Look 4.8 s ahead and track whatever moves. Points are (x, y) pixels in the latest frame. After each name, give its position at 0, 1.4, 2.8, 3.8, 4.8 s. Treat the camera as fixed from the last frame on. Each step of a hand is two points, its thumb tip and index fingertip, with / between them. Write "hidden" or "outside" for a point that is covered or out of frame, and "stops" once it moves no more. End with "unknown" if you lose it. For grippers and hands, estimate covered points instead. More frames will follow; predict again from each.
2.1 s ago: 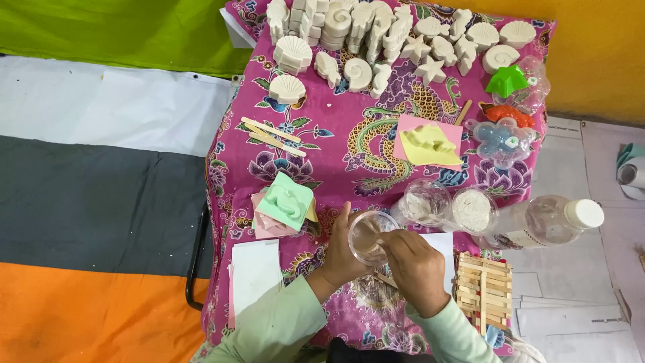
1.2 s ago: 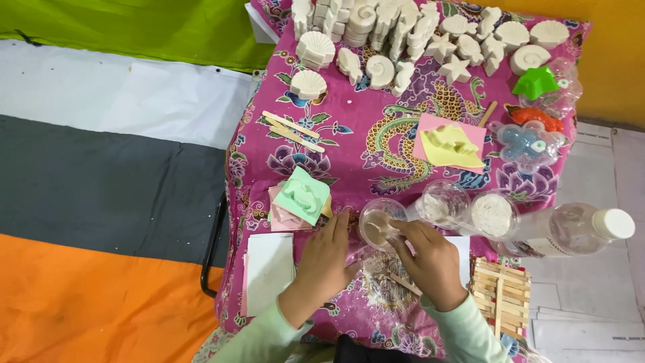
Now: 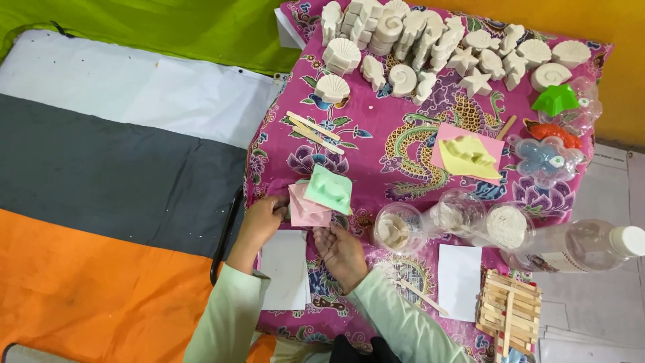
green scallop shell mold: (283, 211) (282, 199) (286, 171) (255, 180) (266, 179)
green sea creature mold: (329, 189) (338, 189) (326, 205) (333, 198) (337, 203)
pink starfish mold: (308, 206) (312, 204) (294, 213) stops
pink silicone mold: hidden (302, 212) hidden (314, 191) (312, 195)
small yellow silicone mold: hidden (322, 187) hidden (317, 195) (319, 200)
left hand: (286, 209)/(285, 201) (271, 198)/(275, 192) (261, 183)/(266, 177) (233, 192)/(238, 183) (244, 190)/(248, 182)
right hand: (331, 224)/(325, 228) (335, 221)/(331, 225) (302, 234)/(302, 228) (323, 213)/(324, 212) (317, 229)/(316, 231)

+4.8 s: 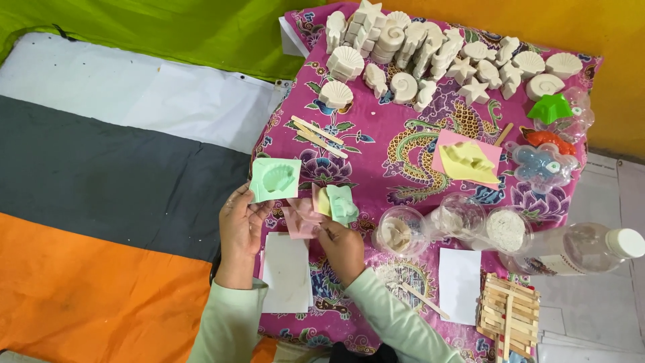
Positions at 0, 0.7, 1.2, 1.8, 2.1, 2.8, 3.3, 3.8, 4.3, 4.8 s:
clear plastic mixing cup: (400, 233) (400, 233) (400, 233) (400, 233) (400, 233) (400, 233) (400, 233) (407, 231) (409, 235) (418, 237)
green scallop shell mold: (275, 179) (294, 178) (319, 191) (298, 184) (287, 178) (370, 288) (411, 275) stops
pink starfish mold: (301, 217) (300, 262) (329, 264) (335, 229) (331, 201) stops
pink silicone mold: (316, 198) (299, 219) stops
small yellow silicone mold: (324, 202) (318, 220) stops
left hand: (250, 191)/(253, 184) (268, 189)/(269, 180) (294, 196)/(287, 187) (279, 195)/(276, 183) (268, 198)/(254, 181) (349, 288)/(341, 291) (400, 258)/(360, 188) (418, 252)/(405, 212) (415, 259)/(395, 213) (416, 257)/(406, 221)
right hand: (321, 231)/(320, 233) (318, 273)/(320, 279) (345, 278)/(344, 281) (338, 247)/(342, 263) (329, 210)/(336, 219) (365, 288)/(377, 277) (409, 243)/(429, 223) (414, 243)/(404, 237) (421, 251)/(410, 244) (421, 252)/(412, 244)

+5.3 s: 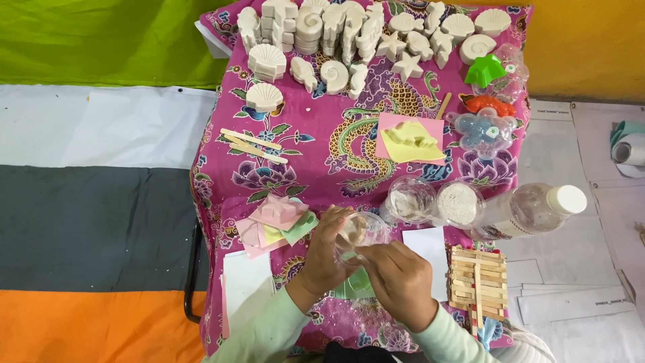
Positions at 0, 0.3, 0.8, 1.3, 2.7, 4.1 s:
clear plastic mixing cup: (361, 237) (362, 237) (363, 240) (359, 237) (358, 241) (349, 226)
left hand: (367, 257)/(347, 220) (370, 251)/(347, 219) (370, 252)/(352, 223) (367, 256)/(346, 219) (370, 246)/(345, 230) (368, 260)/(348, 185)
right hand: (363, 255)/(359, 250) (375, 241)/(361, 238) (371, 248)/(367, 243) (365, 253)/(359, 248) (377, 242)/(369, 242) (363, 218)/(366, 215)

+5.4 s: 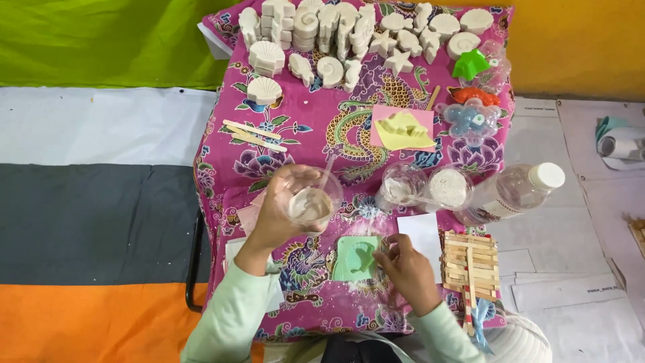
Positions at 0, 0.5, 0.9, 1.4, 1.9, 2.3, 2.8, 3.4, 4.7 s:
clear plastic mixing cup: (311, 200) (297, 221) (303, 220) (308, 222) (318, 225) (344, 234) (347, 227) (342, 220) (352, 181)
clear plastic stirring spoon: (322, 182) (322, 182) (322, 182) (322, 182) (322, 182) (343, 230) (329, 225) (320, 226) (342, 182)
green scallop shell mold: (356, 258) (352, 233) (349, 228) (354, 222) (349, 232) stops
left hand: (324, 229)/(307, 169) (311, 254)/(282, 186) (320, 252)/(289, 189) (326, 254)/(295, 189) (335, 253)/(310, 195) (362, 257)/(326, 206) (360, 250)/(331, 203) (364, 247)/(337, 194) (360, 214)/(354, 149)
right hand: (375, 256)/(389, 246) (364, 234)/(369, 223) (362, 230)/(372, 223) (344, 253)/(342, 234) (347, 254)/(342, 246) (349, 230)/(352, 217) (358, 237)/(348, 244) (346, 231)/(346, 229) (360, 173)/(355, 168)

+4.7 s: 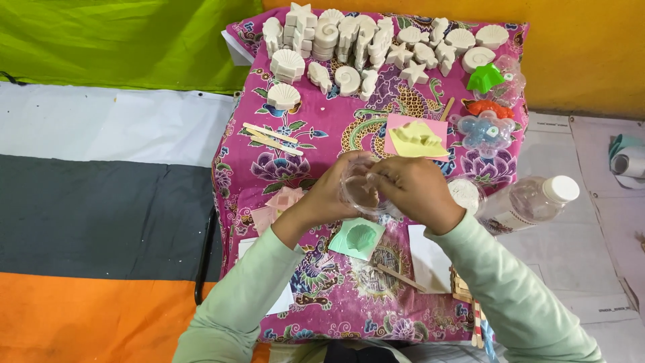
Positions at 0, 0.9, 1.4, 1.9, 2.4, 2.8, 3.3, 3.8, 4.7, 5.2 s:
clear plastic mixing cup: (367, 186) (360, 229) (368, 233) (366, 232) (362, 231) (359, 229) (359, 229) (359, 227) (363, 232) (358, 235)
clear plastic stirring spoon: (367, 182) (357, 246) (369, 225) (367, 223) (360, 230) (354, 233) (360, 225) (356, 234) (365, 225) (365, 238)
left hand: (374, 218)/(370, 155) (370, 249)/(346, 208) (377, 247)/(359, 213) (377, 248)/(354, 212) (374, 250)/(347, 208) (379, 250)/(348, 204) (379, 250)/(350, 200) (373, 248)/(345, 201) (382, 247)/(356, 208) (374, 235)/(344, 228)
right hand: (375, 178)/(370, 173) (376, 244)/(369, 244) (375, 237)/(377, 243) (380, 237)/(376, 231) (376, 241)/(367, 241) (370, 238)/(367, 238) (371, 228)/(368, 226) (371, 236)/(367, 233) (373, 228)/(369, 225) (379, 239)/(376, 229)

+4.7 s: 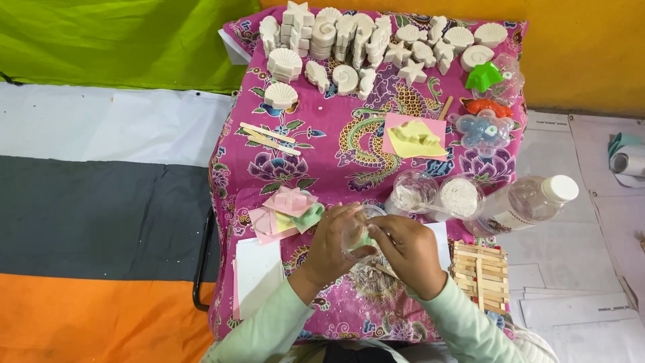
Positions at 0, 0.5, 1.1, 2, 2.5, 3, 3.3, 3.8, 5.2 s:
clear plastic mixing cup: (362, 233) (357, 236) (350, 234) (346, 237) (346, 236) (352, 235) (360, 231) (352, 229) (351, 231)
clear plastic stirring spoon: (364, 226) (364, 239) (353, 233) (344, 228) (341, 235) (350, 247) (360, 228) (352, 229) (345, 245)
left hand: (381, 247)/(355, 208) (373, 236)/(343, 228) (363, 232)/(333, 229) (357, 239)/(329, 223) (361, 246)/(328, 216) (363, 241)/(349, 223) (371, 231)/(350, 220) (357, 231)/(338, 218) (358, 238)/(334, 215)
right hand: (372, 228)/(368, 225) (378, 239)/(375, 230) (369, 241)/(364, 235) (359, 240)/(349, 236) (358, 248)/(356, 254) (370, 239)/(367, 247) (372, 228)/(362, 226) (361, 238)/(358, 234) (367, 247)/(358, 244)

